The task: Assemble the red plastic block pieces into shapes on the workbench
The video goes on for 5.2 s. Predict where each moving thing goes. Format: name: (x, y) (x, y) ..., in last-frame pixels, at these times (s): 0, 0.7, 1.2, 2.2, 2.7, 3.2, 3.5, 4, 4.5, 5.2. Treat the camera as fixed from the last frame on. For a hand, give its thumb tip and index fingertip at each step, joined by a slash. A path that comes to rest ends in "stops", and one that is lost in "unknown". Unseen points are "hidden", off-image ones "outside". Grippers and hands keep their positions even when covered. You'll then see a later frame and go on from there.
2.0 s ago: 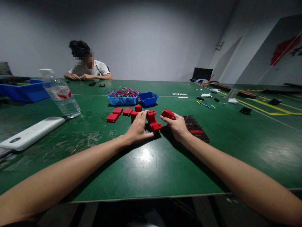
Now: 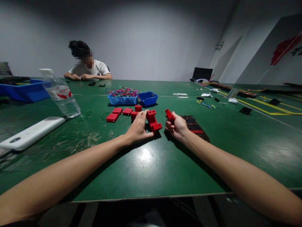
flat red plastic plate: (170, 115) (166, 116) (160, 117) (155, 119) (154, 119) (154, 119) (154, 119) (154, 119) (155, 118) (157, 119)
right hand: (172, 112)/(169, 117) (170, 111)/(163, 112) (162, 112)/(163, 113) (159, 116)/(160, 114) (156, 118)/(159, 115) (155, 118)/(158, 114) (155, 118)/(158, 113) (155, 120)/(157, 112) (155, 119)/(157, 114) (155, 121)/(156, 111)

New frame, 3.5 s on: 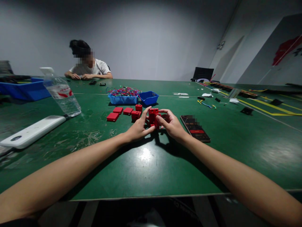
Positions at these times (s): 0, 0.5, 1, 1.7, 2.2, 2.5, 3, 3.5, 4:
red U-shaped plastic block: (153, 118) (154, 118) (154, 118) (156, 119) (156, 122) (154, 124) stops
left hand: (155, 128)/(152, 107) (155, 128)/(152, 106) (155, 128)/(152, 106) (156, 130)/(154, 107) (157, 129)/(153, 108) (147, 114)/(148, 109) (130, 110)/(130, 107) (131, 122)/(128, 125) (144, 131)/(141, 132)
right hand: (156, 117)/(159, 112) (155, 119)/(158, 111) (155, 119)/(158, 113) (155, 120)/(156, 110) (153, 138)/(155, 110) stops

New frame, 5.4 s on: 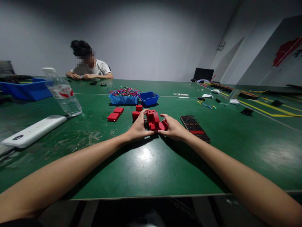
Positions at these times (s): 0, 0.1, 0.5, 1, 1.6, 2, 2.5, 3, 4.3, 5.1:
flat red plastic plate: (163, 125) (163, 125) (166, 123) (166, 121) (164, 119) (164, 119) (167, 115) stops
right hand: (159, 132)/(160, 116) (159, 132)/(162, 116) (160, 130)/(165, 121) (159, 127)/(164, 119) (162, 125)/(159, 119) (164, 126)/(160, 117) (163, 119)/(165, 113) (165, 121)/(163, 114) (161, 122)/(165, 112) (161, 117)/(170, 109)

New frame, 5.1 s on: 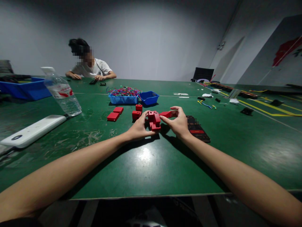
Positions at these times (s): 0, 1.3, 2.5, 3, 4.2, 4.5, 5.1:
flat red plastic plate: (167, 114) (165, 117) (164, 117) (164, 115) (159, 121) stops
right hand: (161, 117)/(170, 109) (164, 120)/(167, 113) (165, 112)/(167, 112) (164, 111)/(168, 110) (157, 123)/(155, 116) (156, 125)/(156, 111) (153, 128)/(153, 111)

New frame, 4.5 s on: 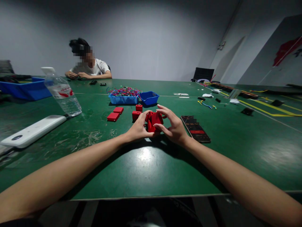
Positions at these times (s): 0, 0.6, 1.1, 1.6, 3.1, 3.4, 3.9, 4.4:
left hand: (157, 134)/(153, 112) (156, 135)/(155, 112) (157, 135)/(156, 113) (158, 136)/(157, 112) (157, 134)/(156, 109) (158, 135)/(156, 109) (158, 135)/(155, 110) (155, 123)/(156, 110)

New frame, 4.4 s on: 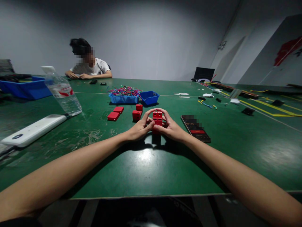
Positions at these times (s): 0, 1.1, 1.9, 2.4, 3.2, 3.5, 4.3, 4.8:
red U-shaped plastic block: (158, 120) (155, 121) (153, 121) (153, 121) (153, 122) (154, 122) (153, 125) (157, 118)
left hand: (155, 122)/(157, 110) (159, 120)/(158, 119) (156, 119)/(154, 123) (156, 121)/(154, 121) (157, 122)/(155, 121) (158, 121)/(154, 125) (156, 116)/(154, 122) (158, 119)/(158, 124)
right hand: (154, 127)/(155, 110) (152, 130)/(153, 112) (150, 130)/(152, 114) (150, 132)/(151, 114) (149, 133)/(151, 114) (150, 128)/(153, 115) (153, 136)/(154, 111) (158, 126)/(156, 110)

